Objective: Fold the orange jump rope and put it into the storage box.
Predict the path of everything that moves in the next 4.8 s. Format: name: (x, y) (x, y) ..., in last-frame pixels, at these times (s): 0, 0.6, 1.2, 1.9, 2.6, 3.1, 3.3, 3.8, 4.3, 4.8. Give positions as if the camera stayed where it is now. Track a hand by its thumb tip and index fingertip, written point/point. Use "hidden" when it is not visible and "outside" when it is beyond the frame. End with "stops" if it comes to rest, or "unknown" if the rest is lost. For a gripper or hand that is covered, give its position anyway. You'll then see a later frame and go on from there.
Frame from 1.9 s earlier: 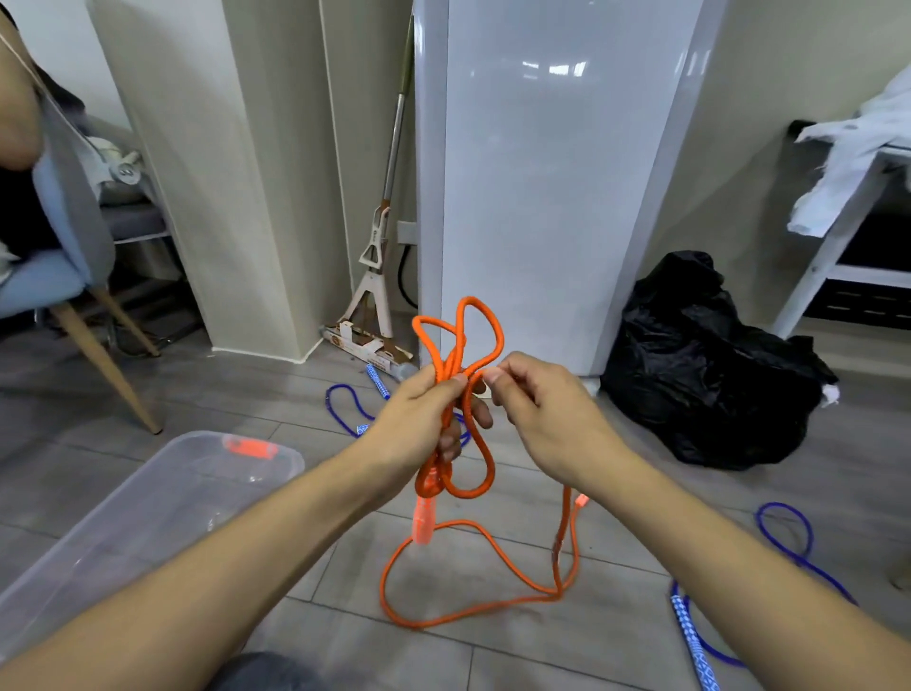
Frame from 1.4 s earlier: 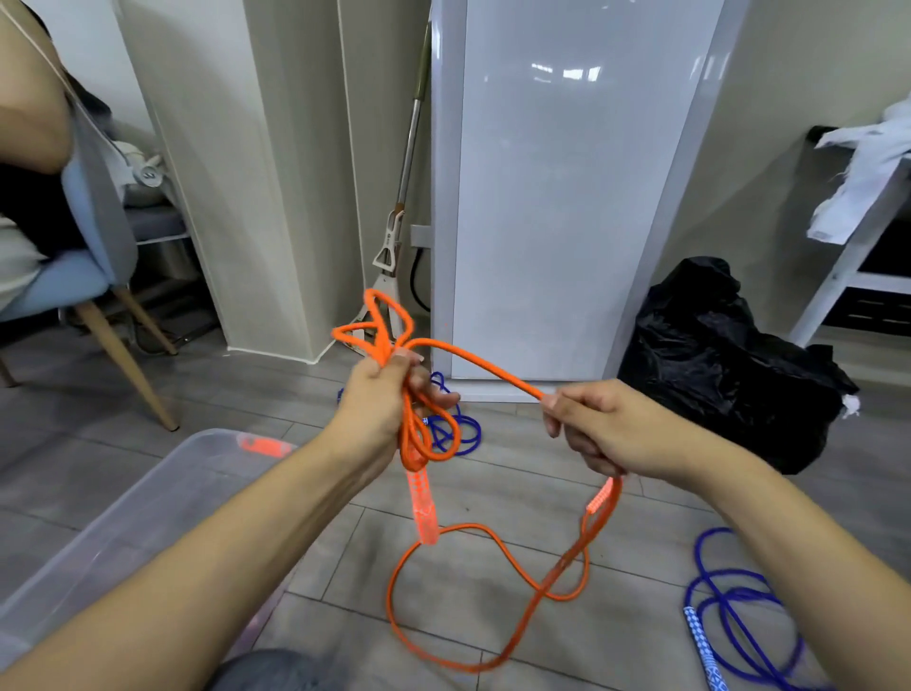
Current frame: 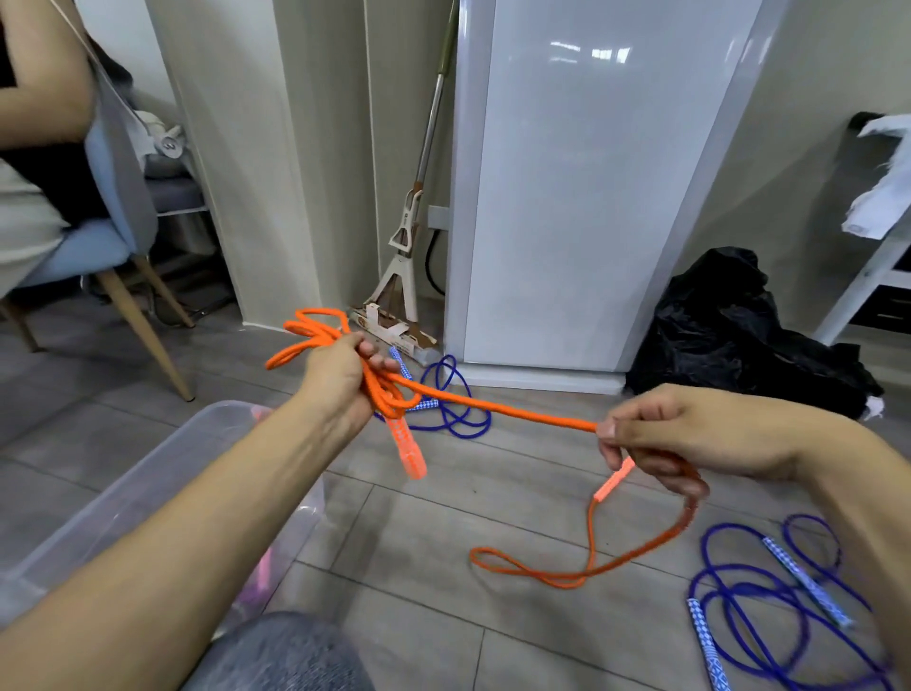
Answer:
orange jump rope: (363, 370) (480, 383) (382, 368) (451, 374) (446, 372) (435, 373) (375, 350) (459, 384) (428, 363) (362, 355)
left hand: (373, 336)/(369, 338) (507, 361)/(519, 394) (402, 345)/(402, 350) (471, 341)/(481, 368) (476, 340)/(487, 373) (461, 337)/(458, 359) (387, 315)/(386, 326) (493, 365)/(505, 376) (439, 324)/(454, 351) (380, 322)/(381, 334)
right hand: (597, 420)/(615, 458) (526, 353)/(531, 394) (609, 347)/(610, 378) (485, 396)/(503, 428) (528, 359)/(533, 391) (549, 383)/(580, 422) (602, 399)/(630, 438) (527, 349)/(529, 380) (480, 399)/(503, 441) (574, 378)/(584, 415)

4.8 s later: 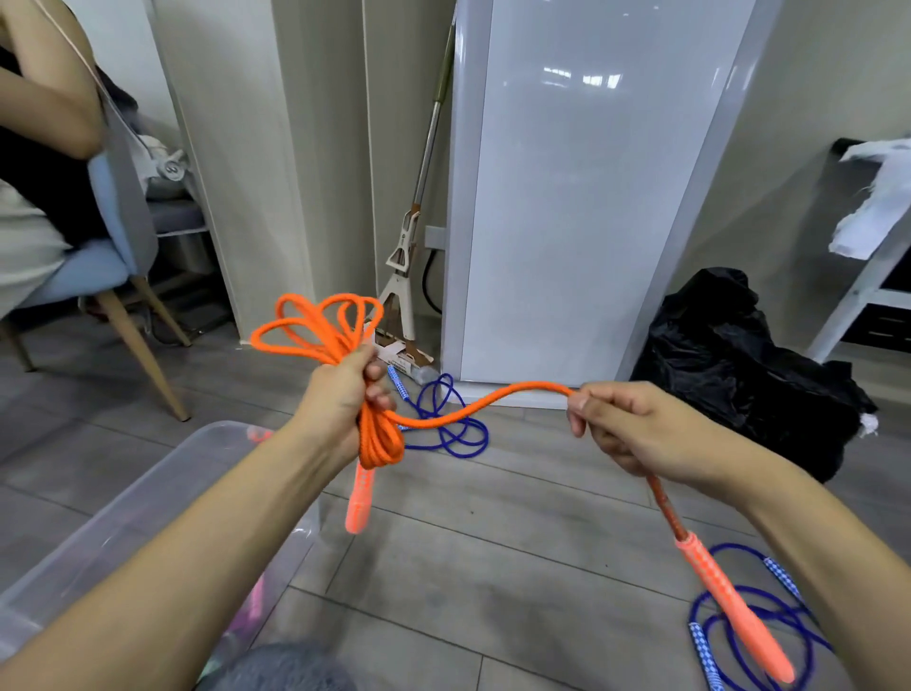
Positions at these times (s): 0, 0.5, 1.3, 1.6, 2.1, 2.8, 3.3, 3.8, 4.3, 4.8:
orange jump rope: (359, 378) (423, 379) (439, 422) (429, 393) (386, 392) (579, 557) (477, 385) (447, 434) (480, 375) (505, 431)
left hand: (377, 344)/(378, 356) (448, 349)/(453, 373) (455, 405)/(467, 420) (448, 370)/(464, 376) (408, 378)/(412, 397) (550, 580)/(516, 554) (487, 392)/(470, 420) (453, 453)/(444, 474) (482, 393)/(475, 392) (521, 435)/(511, 435)
right hand: (569, 400)/(579, 437) (544, 482)/(527, 467) (571, 397)/(571, 413) (578, 410)/(570, 429) (548, 458)/(557, 471) (579, 362)/(573, 357) (536, 437)/(514, 452) (531, 447)/(544, 461) (513, 428)/(521, 382) (515, 422)/(526, 419)

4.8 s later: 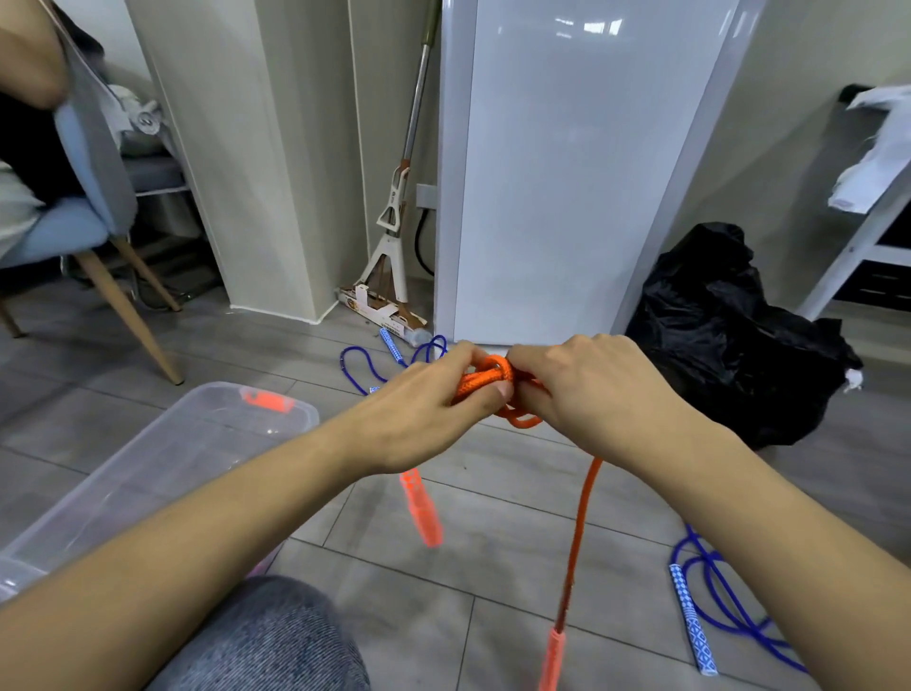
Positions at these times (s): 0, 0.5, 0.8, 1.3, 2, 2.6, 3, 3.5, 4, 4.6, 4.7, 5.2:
orange jump rope: (491, 379) (441, 360) (502, 416) (447, 358) (480, 363) (464, 412) (486, 388) (440, 366) (420, 366) (387, 341) (390, 347) (412, 348)
left hand: (507, 381)/(497, 383) (444, 344)/(420, 346) (497, 362)/(482, 414) (408, 368)/(415, 345) (448, 332)/(452, 369) (462, 369)/(443, 384) (475, 345)/(468, 379) (408, 336)/(407, 344) (400, 322)/(409, 367) (398, 317)/(401, 329) (407, 325)/(395, 330) (410, 308)/(430, 339)
right hand: (502, 370)/(513, 368) (470, 400)/(471, 392) (547, 283)/(545, 295) (455, 432)/(470, 440) (503, 391)/(496, 394) (501, 368)/(512, 377) (522, 353)/(521, 376) (476, 436)/(473, 457) (509, 387)/(525, 407) (589, 375)/(550, 387) (583, 366)/(547, 387) (598, 289)/(546, 242)

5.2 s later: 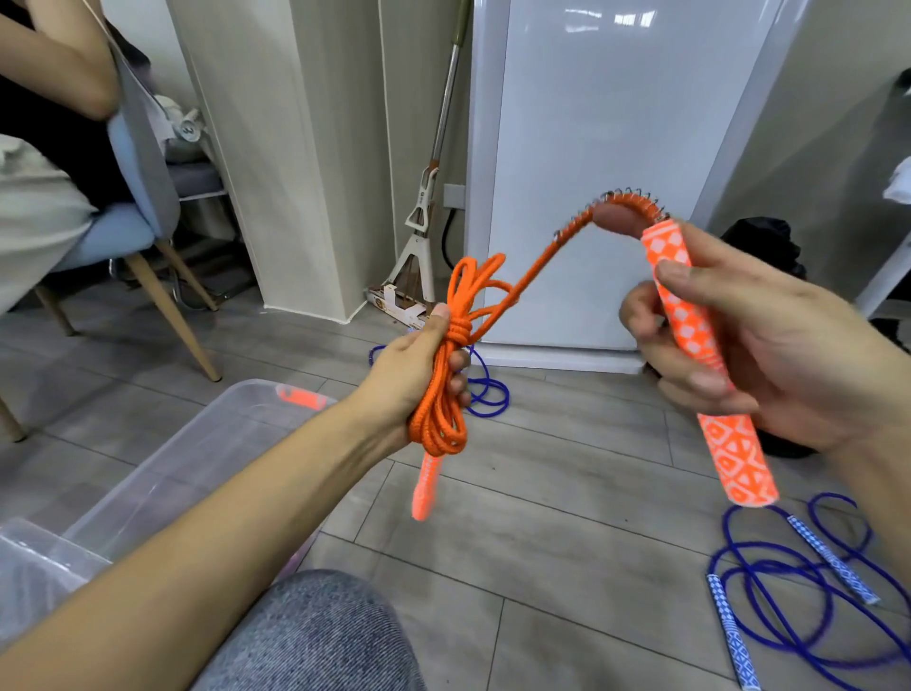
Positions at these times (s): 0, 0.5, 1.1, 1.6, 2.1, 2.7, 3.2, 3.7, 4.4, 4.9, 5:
orange jump rope: (453, 346) (473, 353) (466, 327) (458, 315) (450, 323) (453, 315) (447, 312) (455, 305) (451, 316) (449, 326) (432, 316)
left hand: (447, 306)/(467, 337) (478, 328)/(498, 345) (463, 300)/(487, 313) (466, 290)/(484, 306) (467, 298)/(478, 309) (468, 305)/(465, 292) (466, 296)/(447, 294) (481, 292)/(457, 287) (480, 304)/(461, 304) (465, 323)/(457, 317) (438, 311)/(431, 308)
right hand: (652, 286)/(596, 238) (581, 266)/(570, 302) (580, 295)/(570, 317) (538, 327)/(521, 353) (559, 323)/(547, 360) (579, 334)/(574, 364) (531, 339)/(514, 373) (528, 347)/(524, 382) (490, 410)/(492, 381) (537, 408)/(563, 359) (531, 433)/(534, 410)

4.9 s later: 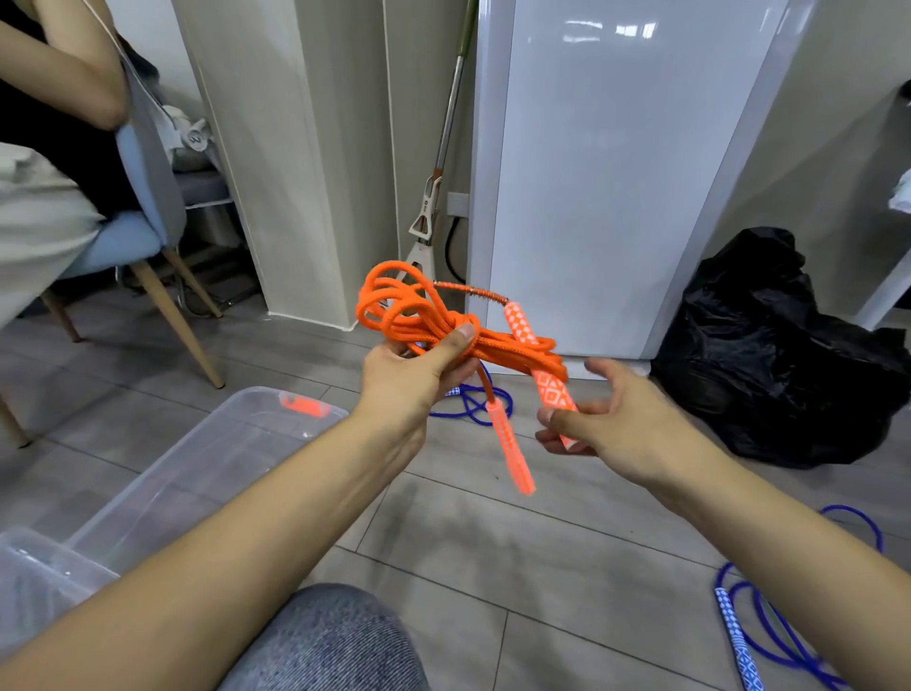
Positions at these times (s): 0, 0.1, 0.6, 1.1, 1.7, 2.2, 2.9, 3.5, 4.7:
orange jump rope: (453, 336) (435, 326) (398, 307) (495, 336) (505, 420) (464, 391) (392, 382) (201, 422) (231, 442)
left hand: (468, 333)/(461, 327) (441, 322)/(434, 318) (400, 288)/(401, 298) (493, 322)/(495, 334) (534, 419)/(533, 418) (474, 346)/(474, 372) (399, 341)/(402, 364) (237, 395)/(238, 417) (238, 461)/(246, 462)
right hand: (541, 420)/(567, 369) (536, 444)/(539, 421) (561, 577)/(557, 552) (515, 375)/(501, 386) (537, 394)/(552, 441) (526, 392)/(546, 431) (520, 453)/(519, 464) (375, 412)/(388, 432) (236, 468)/(251, 453)

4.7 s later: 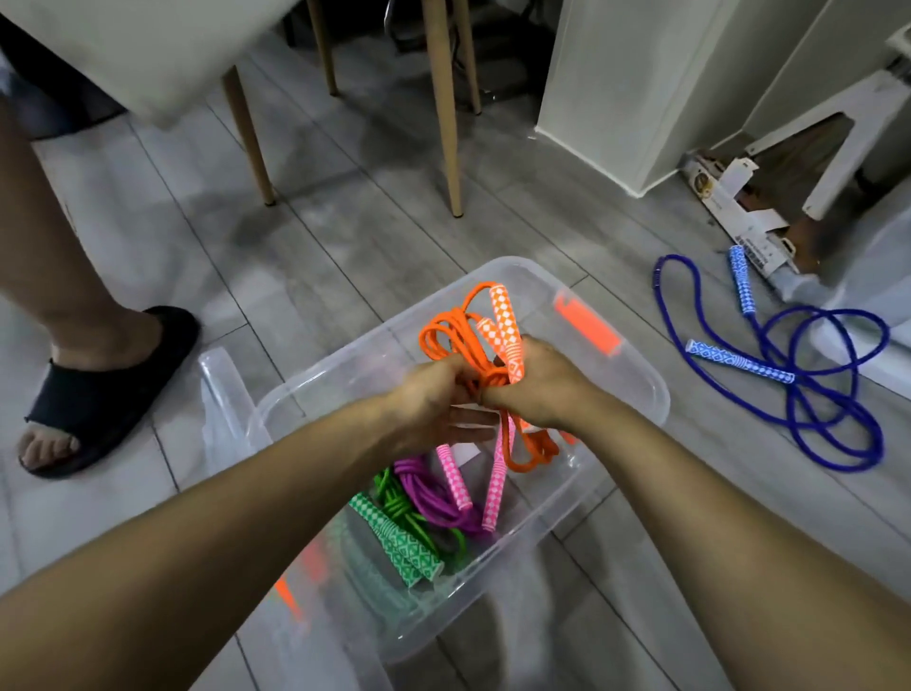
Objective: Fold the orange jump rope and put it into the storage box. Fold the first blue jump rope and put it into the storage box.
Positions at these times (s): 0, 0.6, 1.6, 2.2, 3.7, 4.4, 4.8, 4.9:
orange jump rope: (491, 368) (513, 386) (485, 428) (472, 451) (475, 440) stops
left hand: (482, 385)/(490, 389) (460, 482)/(479, 447) (464, 425)/(493, 391) (484, 463)/(493, 437) (589, 381)/(589, 353) (784, 419)/(767, 386) (725, 447)/(725, 414) (714, 451)/(720, 415)
right hand: (477, 396)/(497, 372) (496, 406)/(525, 387) (489, 463)/(482, 418) (570, 373)/(554, 311) (652, 381)/(679, 326) (800, 432)/(822, 389) (763, 401)/(757, 358) (759, 393)/(752, 354)

